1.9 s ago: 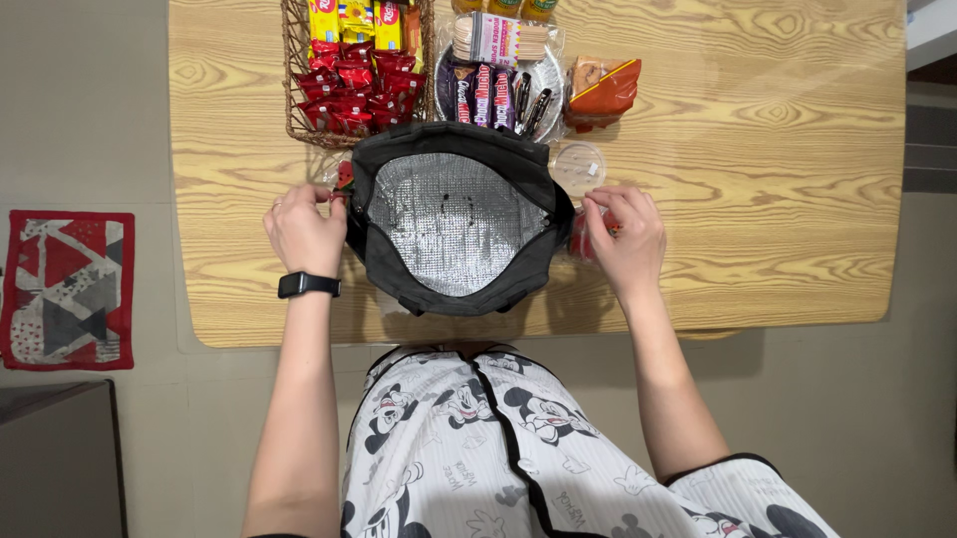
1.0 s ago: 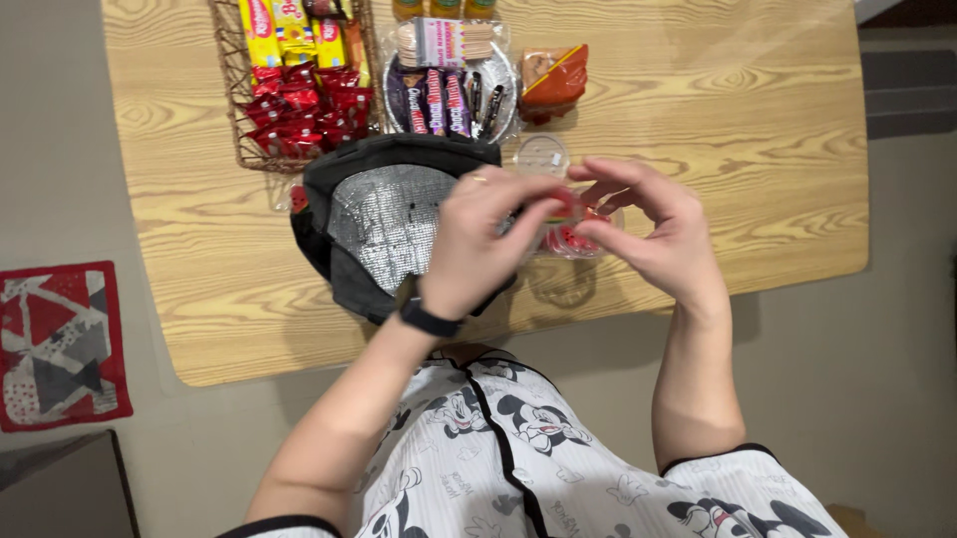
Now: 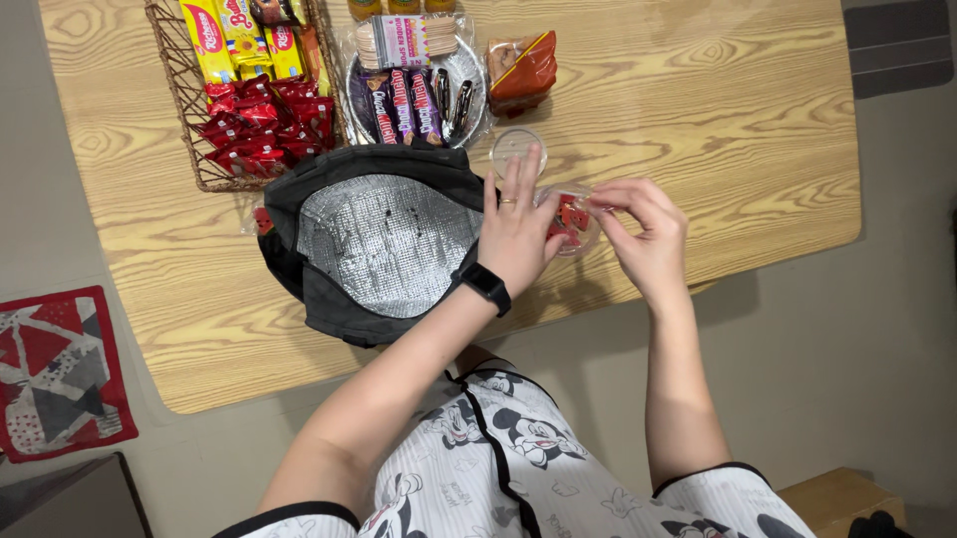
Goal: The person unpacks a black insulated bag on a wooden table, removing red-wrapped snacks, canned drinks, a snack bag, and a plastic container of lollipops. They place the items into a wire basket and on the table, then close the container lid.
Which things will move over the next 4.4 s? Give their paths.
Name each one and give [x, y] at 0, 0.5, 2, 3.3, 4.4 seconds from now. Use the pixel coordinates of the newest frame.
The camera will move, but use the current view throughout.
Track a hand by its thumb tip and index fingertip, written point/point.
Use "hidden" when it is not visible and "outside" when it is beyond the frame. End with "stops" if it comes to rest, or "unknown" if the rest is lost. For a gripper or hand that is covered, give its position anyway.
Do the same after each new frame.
wrapped watermelon-slice lollipop: [604, 205] [590, 194] [556, 216] hidden hidden
wrapped watermelon-slice lollipop: [262, 220] [262, 220] [262, 220] hidden [233, 221]
left hand: [559, 241]/[551, 193] [557, 245]/[542, 214] [553, 242]/[540, 219] [260, 219]/[255, 209] [240, 227]/[223, 214]
right hand: [597, 208]/[598, 198] [589, 195]/[582, 176] [554, 202]/[556, 192] [539, 201]/[547, 197] [317, 277]/[297, 259]

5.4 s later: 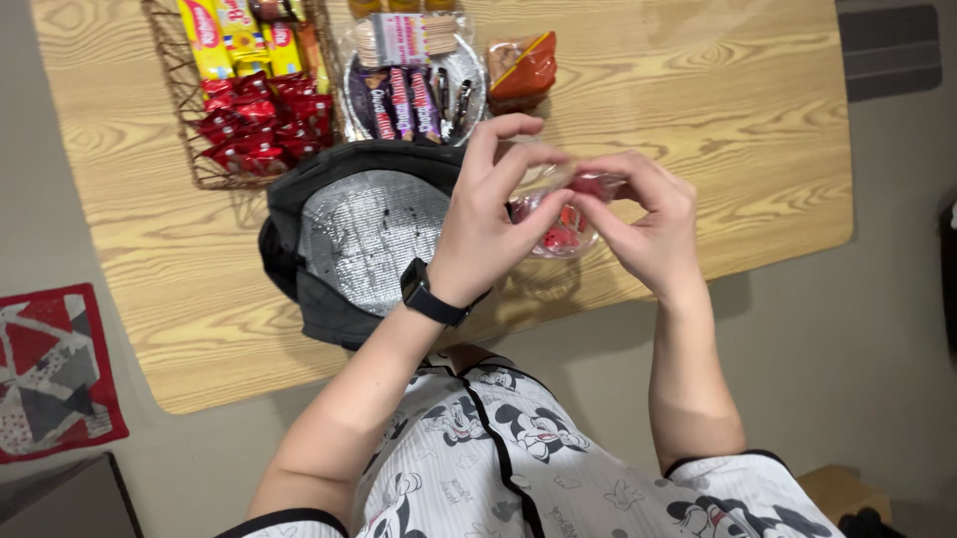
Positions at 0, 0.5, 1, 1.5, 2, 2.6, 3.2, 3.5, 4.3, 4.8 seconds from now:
wrapped watermelon-slice lollipop: [588, 185] [623, 202] [602, 207] [596, 203] [588, 215] [572, 213] [570, 216] [562, 213] hidden hidden
left hand: [560, 196]/[554, 161] [547, 215]/[545, 188] [544, 219]/[542, 190] [540, 224]/[533, 197] [530, 224]/[524, 202] [521, 225]/[515, 203] [504, 226]/[499, 204] [492, 228]/[484, 207] [292, 220]/[294, 210] [294, 238]/[276, 231]
right hand: [576, 193]/[585, 167] [612, 205]/[634, 191] [587, 207]/[607, 201] [583, 197]/[602, 198] [573, 214]/[593, 211] [565, 221]/[580, 209] [571, 226]/[580, 212] [571, 222]/[568, 211] [552, 216]/[562, 192] [486, 209]/[499, 200]

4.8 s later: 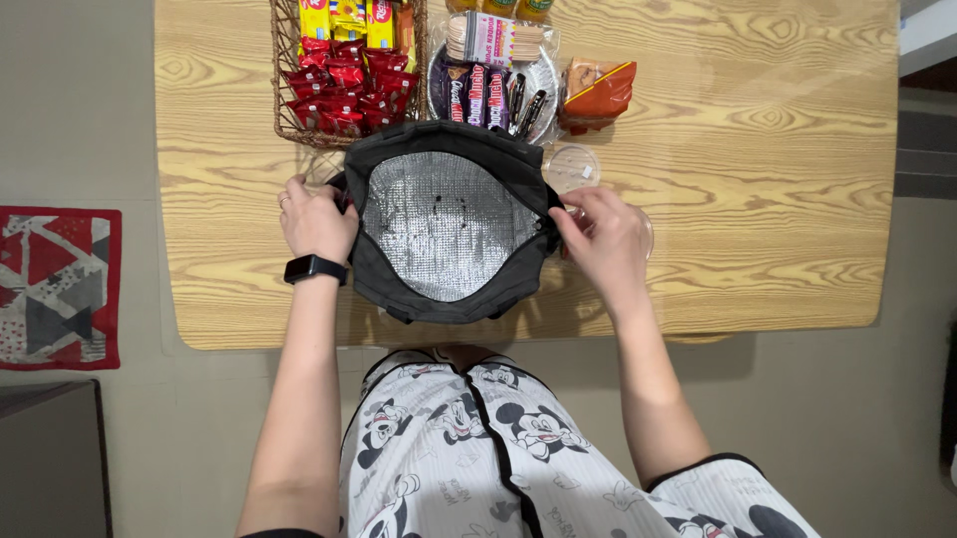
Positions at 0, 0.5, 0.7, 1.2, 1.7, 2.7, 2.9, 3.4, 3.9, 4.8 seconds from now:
wrapped watermelon-slice lollipop: hidden [323, 179] [327, 171] [589, 202] [741, 226] [676, 255] [676, 253] [666, 258] [658, 261] [618, 262]
left hand: [352, 207]/[336, 197] [320, 187]/[311, 192] [310, 177]/[306, 174] [561, 201]/[565, 190] [627, 227]/[630, 200] [589, 270]/[597, 253] [587, 271]/[597, 253] [638, 310]/[627, 281] [590, 306]/[607, 273] [587, 286]/[582, 267]
right hand: [554, 211]/[567, 206] [554, 216]/[562, 209] [552, 214]/[556, 206] [581, 218]/[581, 171] [734, 224]/[749, 208] [667, 262]/[665, 243] [669, 261]/[664, 245] [665, 266]/[668, 254] [662, 273]/[659, 258] [623, 274]/[623, 275]

